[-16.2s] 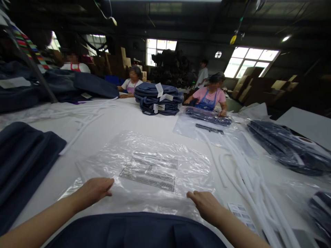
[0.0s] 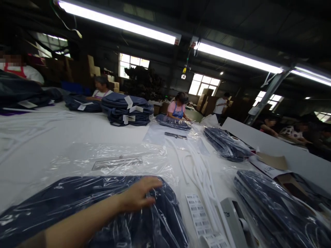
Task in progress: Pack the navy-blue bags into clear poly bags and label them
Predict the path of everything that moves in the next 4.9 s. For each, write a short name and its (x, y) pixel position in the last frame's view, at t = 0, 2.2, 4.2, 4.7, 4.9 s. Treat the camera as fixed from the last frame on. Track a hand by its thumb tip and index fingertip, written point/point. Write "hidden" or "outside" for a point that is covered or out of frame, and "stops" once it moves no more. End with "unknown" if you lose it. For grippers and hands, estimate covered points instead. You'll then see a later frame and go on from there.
navy-blue fabric bag: hidden (90, 237) outside stops
left hand: (155, 201)/(161, 187) outside/(16, 223) unknown

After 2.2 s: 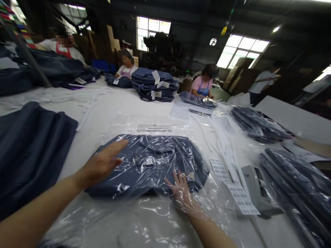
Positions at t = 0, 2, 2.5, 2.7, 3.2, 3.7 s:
clear poly bag: (147, 178) (144, 177) (152, 178) (154, 177) (149, 172) (149, 185)
right hand: (171, 189)/(165, 179) (233, 233)/(221, 234) (227, 196)/(224, 201) unknown

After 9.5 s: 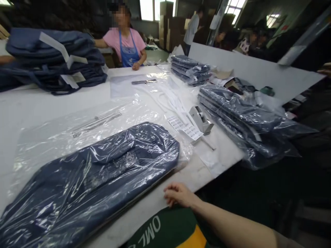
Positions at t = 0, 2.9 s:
clear poly bag: (96, 183) (128, 164)
navy-blue fabric bag: (96, 180) (129, 165)
right hand: (165, 187)/(165, 189) (173, 143)/(173, 134)

